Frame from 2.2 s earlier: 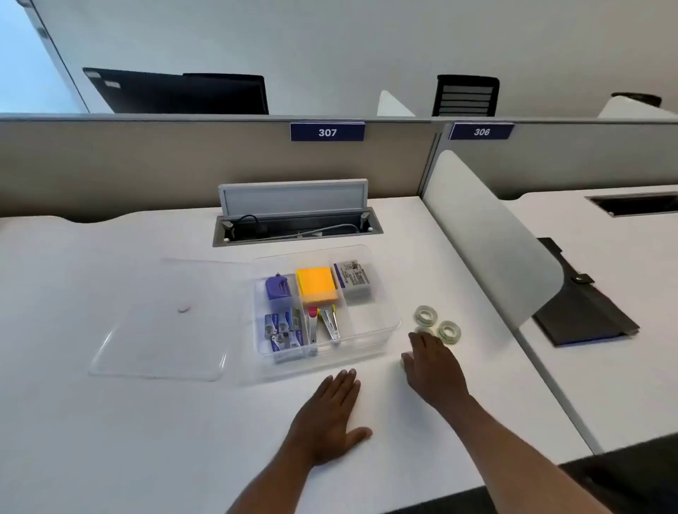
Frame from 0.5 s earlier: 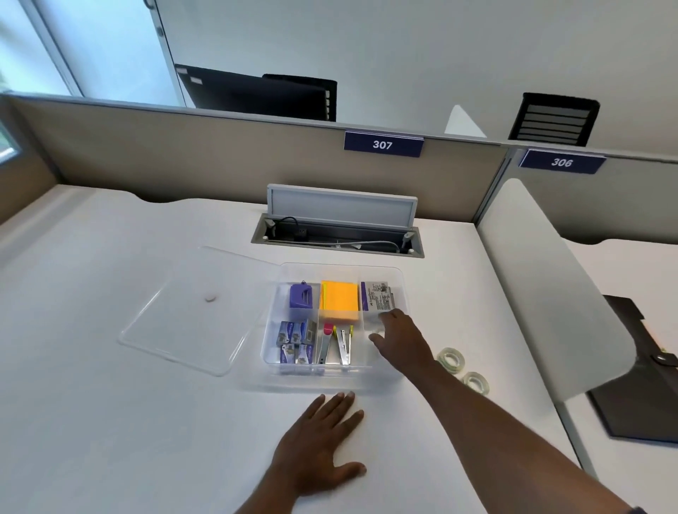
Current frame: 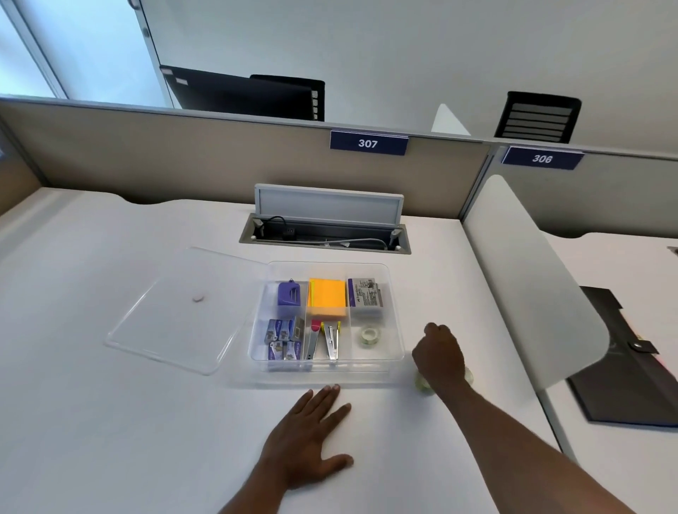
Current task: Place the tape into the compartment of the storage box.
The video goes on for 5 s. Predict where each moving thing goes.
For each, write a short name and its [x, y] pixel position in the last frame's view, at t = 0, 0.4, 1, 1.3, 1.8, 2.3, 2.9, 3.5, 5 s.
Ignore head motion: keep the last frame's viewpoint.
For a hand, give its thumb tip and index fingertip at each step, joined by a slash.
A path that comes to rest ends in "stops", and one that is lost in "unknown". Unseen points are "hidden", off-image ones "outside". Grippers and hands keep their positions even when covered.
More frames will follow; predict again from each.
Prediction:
clear tape roll: [424, 384] [414, 356] [401, 319] [366, 335] [365, 346] stops
clear tape roll: [438, 351] [438, 351] [438, 351] [438, 351] [438, 351] [415, 334] [385, 311] [376, 343] hidden
clear tape roll: [467, 376] [467, 376] [467, 376] [467, 376] [467, 376] [467, 376] [467, 376] [467, 376] [372, 332]
right hand: [429, 346]/[428, 340] [409, 384]/[417, 366] [401, 328]/[397, 309] [366, 341]/[358, 325] [393, 316]/[388, 307] [433, 356]/[433, 341] [386, 318]/[379, 303] [389, 327]/[383, 313] [372, 340]/[365, 319]

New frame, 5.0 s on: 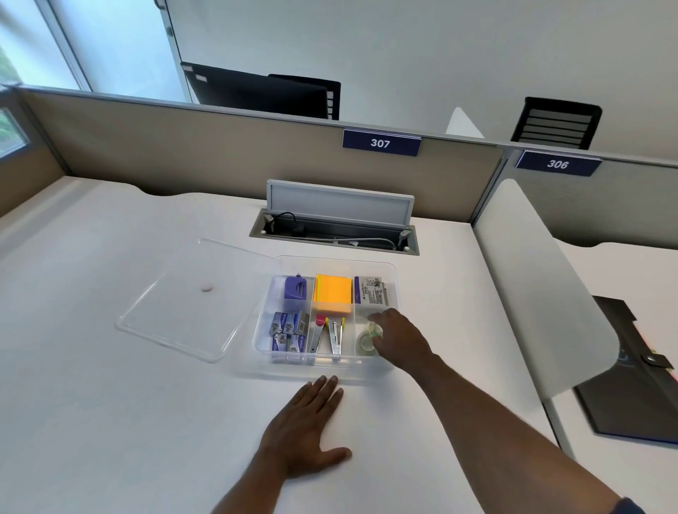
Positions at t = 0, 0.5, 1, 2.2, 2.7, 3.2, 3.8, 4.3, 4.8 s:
right hand: [374, 337]/[369, 317] [380, 325]/[371, 305] [370, 339]/[368, 319] [365, 344]/[359, 321] [366, 327]/[374, 315] [370, 323]/[372, 317] [365, 338]/[366, 337] [375, 336]/[372, 334] [374, 332]/[369, 329]

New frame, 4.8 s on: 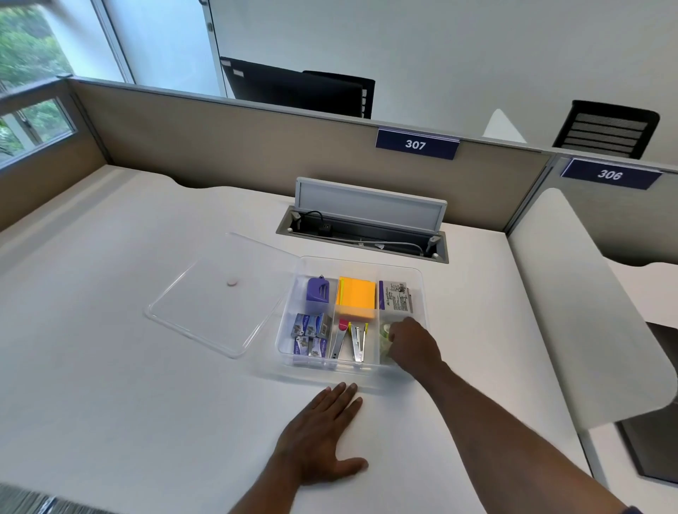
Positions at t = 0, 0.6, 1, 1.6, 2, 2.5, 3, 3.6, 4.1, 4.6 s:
right hand: [398, 341]/[392, 337] [392, 343]/[384, 321] [390, 340]/[385, 320] [385, 335]/[382, 327] [391, 338]/[387, 325] [391, 328]/[386, 322] [407, 327]/[403, 320] [399, 353]/[398, 343] [384, 350]/[388, 338] [388, 349]/[388, 345]

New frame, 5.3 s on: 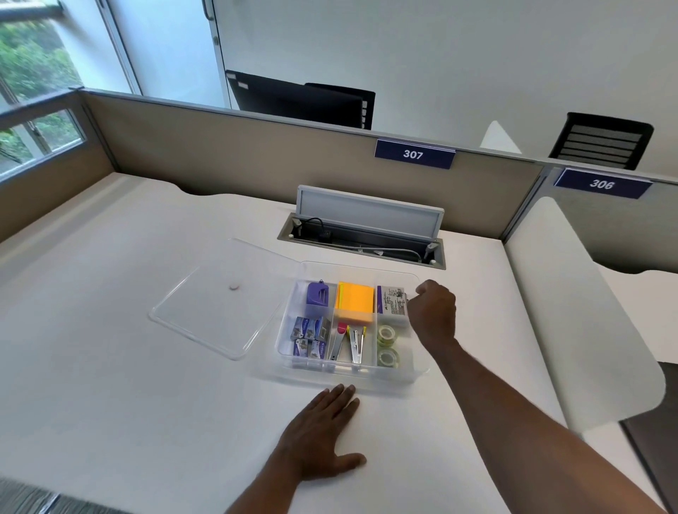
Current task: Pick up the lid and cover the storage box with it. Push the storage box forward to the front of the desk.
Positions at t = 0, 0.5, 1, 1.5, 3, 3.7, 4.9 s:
clear plastic lid: [226, 298] [226, 298] [214, 291] [222, 293] [336, 203] [345, 277] [350, 315]
left hand: [367, 456]/[357, 395] [305, 379]/[306, 366] [202, 310]/[199, 302] [187, 304]/[163, 293] [264, 209]/[260, 208] [281, 273]/[270, 283] [281, 313]/[292, 316]
right hand: [419, 302]/[418, 294] [366, 294]/[360, 289] [255, 297]/[263, 296] [252, 310]/[256, 311] [403, 187]/[370, 207] [408, 286]/[416, 263] [421, 297]/[421, 306]

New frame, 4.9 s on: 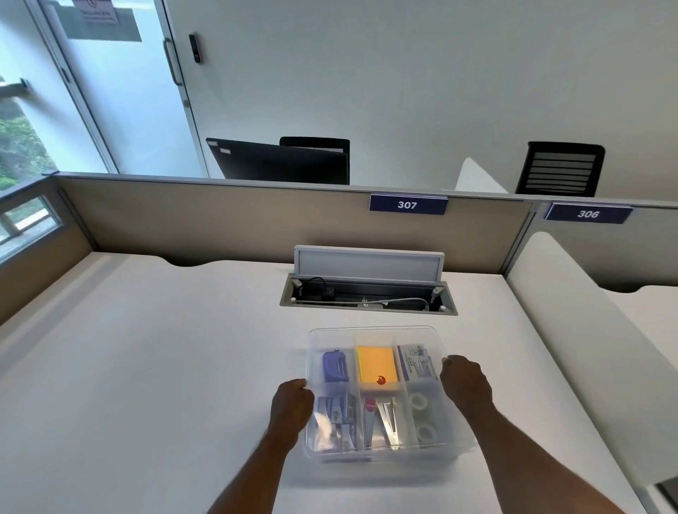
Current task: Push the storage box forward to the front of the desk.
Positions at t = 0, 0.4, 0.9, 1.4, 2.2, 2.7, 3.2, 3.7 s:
left hand: [304, 401]/[317, 402] [303, 398]/[311, 406] [303, 399]/[316, 411] [304, 399]/[308, 395] [302, 399]/[315, 419] [310, 380]/[314, 394] [318, 326]/[320, 349] [320, 328]/[320, 344]
right hand: [449, 358]/[449, 365] [452, 366]/[450, 372] [453, 377]/[451, 374] [456, 379]/[454, 376] [455, 401]/[462, 425] [457, 365]/[457, 384] [443, 336]/[437, 337] [442, 336]/[435, 343]

